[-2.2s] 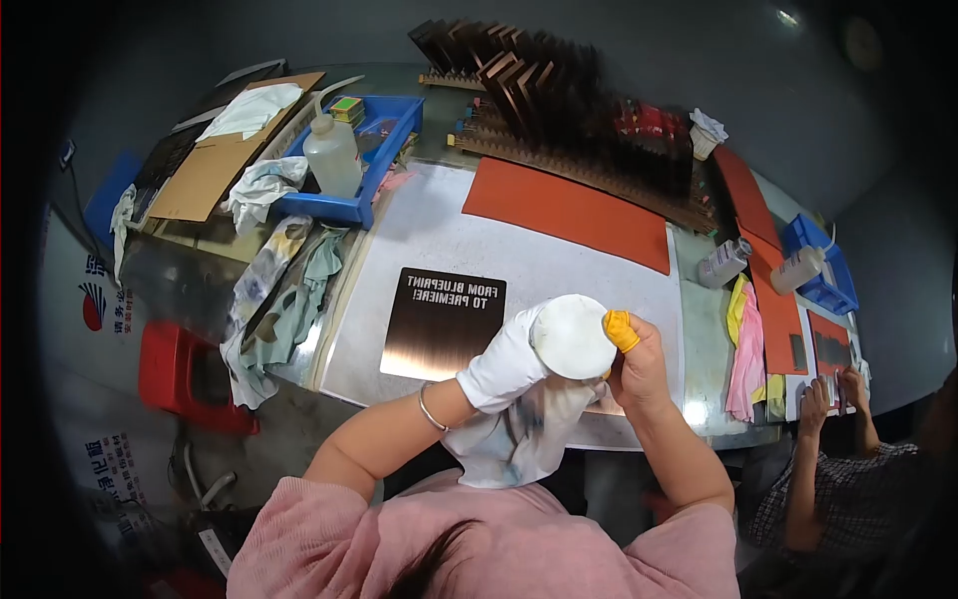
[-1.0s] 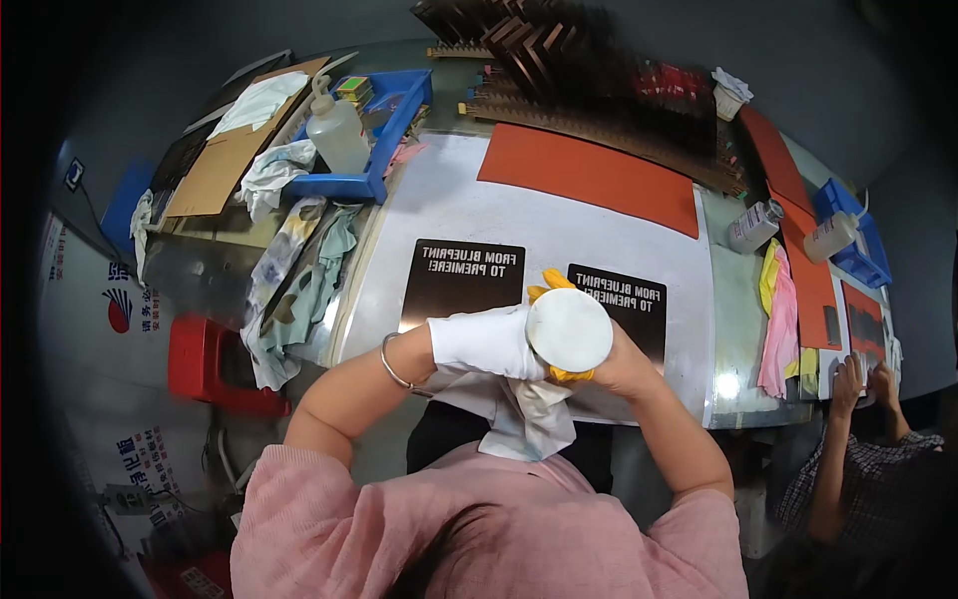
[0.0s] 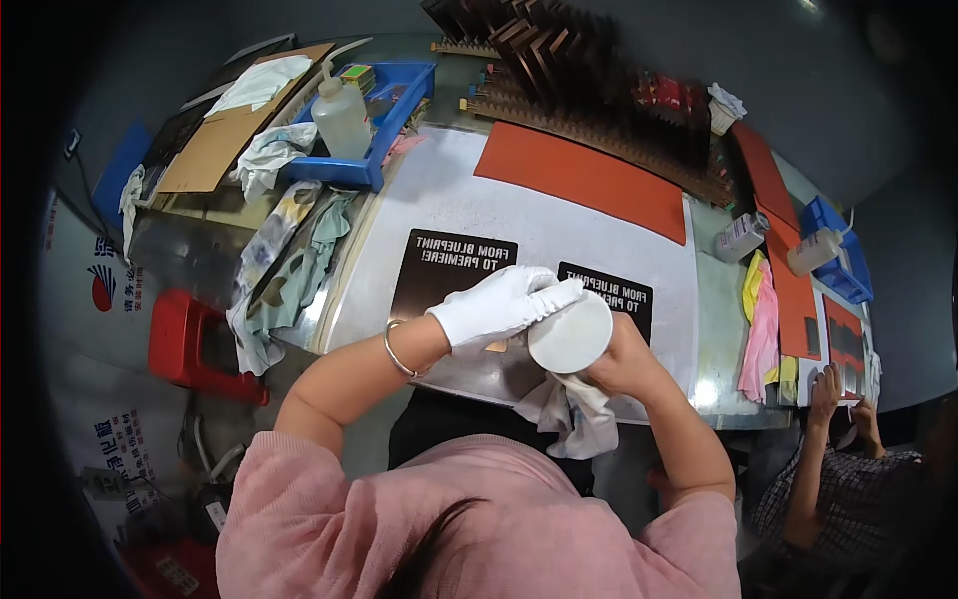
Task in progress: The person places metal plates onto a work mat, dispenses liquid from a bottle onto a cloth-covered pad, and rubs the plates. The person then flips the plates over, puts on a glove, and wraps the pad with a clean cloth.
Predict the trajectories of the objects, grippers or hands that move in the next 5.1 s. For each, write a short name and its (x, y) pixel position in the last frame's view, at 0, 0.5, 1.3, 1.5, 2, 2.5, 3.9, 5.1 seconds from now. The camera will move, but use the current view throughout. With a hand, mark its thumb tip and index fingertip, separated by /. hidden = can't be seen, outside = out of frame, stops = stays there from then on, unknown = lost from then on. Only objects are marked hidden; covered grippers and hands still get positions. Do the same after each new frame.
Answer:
stained white cloth: (572, 380) (534, 294) (522, 205) (538, 208) (537, 248) (550, 243) (528, 239) (539, 265)
left hand: (574, 292)/(552, 314) (488, 179)/(507, 182) (460, 166)/(460, 190) (472, 159)/(486, 171) (481, 192)/(499, 195) (446, 189)/(464, 187) (462, 238)/(474, 225) (517, 212)/(529, 198)
right hand: (565, 359)/(556, 330) (589, 308)/(571, 280) (686, 198)/(663, 202) (721, 199)/(695, 178) (625, 257)/(611, 246) (664, 211)/(635, 195) (526, 251)/(534, 221) (580, 273)/(567, 267)

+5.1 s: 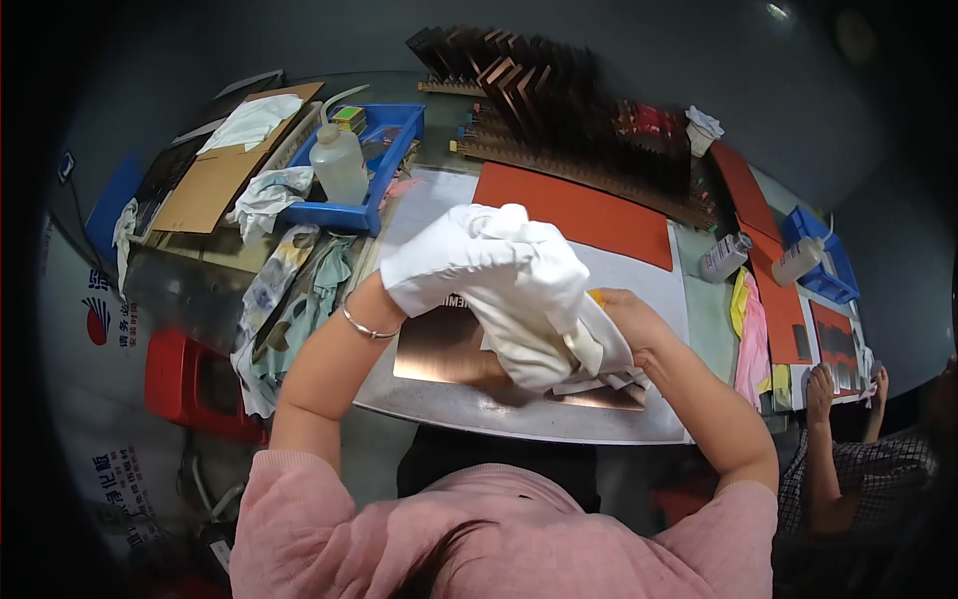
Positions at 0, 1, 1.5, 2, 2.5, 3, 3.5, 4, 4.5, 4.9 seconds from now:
stained white cloth: (542, 307) (506, 397) (546, 318) (551, 309) (545, 319) (574, 330) (561, 316) (547, 322) (582, 340) (589, 364)
round brown pad: hidden (736, 388) (641, 276) (686, 403) (678, 420) (723, 369) (739, 310) (755, 327) (795, 364) (767, 373)
left hand: (523, 262)/(532, 247) (344, 327)/(361, 316) (453, 250)/(438, 240) (437, 346)/(446, 297) (403, 345)/(417, 322) (449, 348)/(453, 316) (423, 296)/(416, 291) (403, 279)/(397, 278) (525, 427)/(539, 418) (561, 467)/(562, 455)
right hand: (578, 310)/(565, 305) (738, 373)/(741, 368) (647, 261)/(644, 262) (698, 388)/(689, 379) (690, 407)/(678, 402) (742, 353)/(724, 342) (760, 298)/(747, 284) (772, 320)/(758, 301) (805, 367)/(802, 348) (781, 371)/(780, 362)

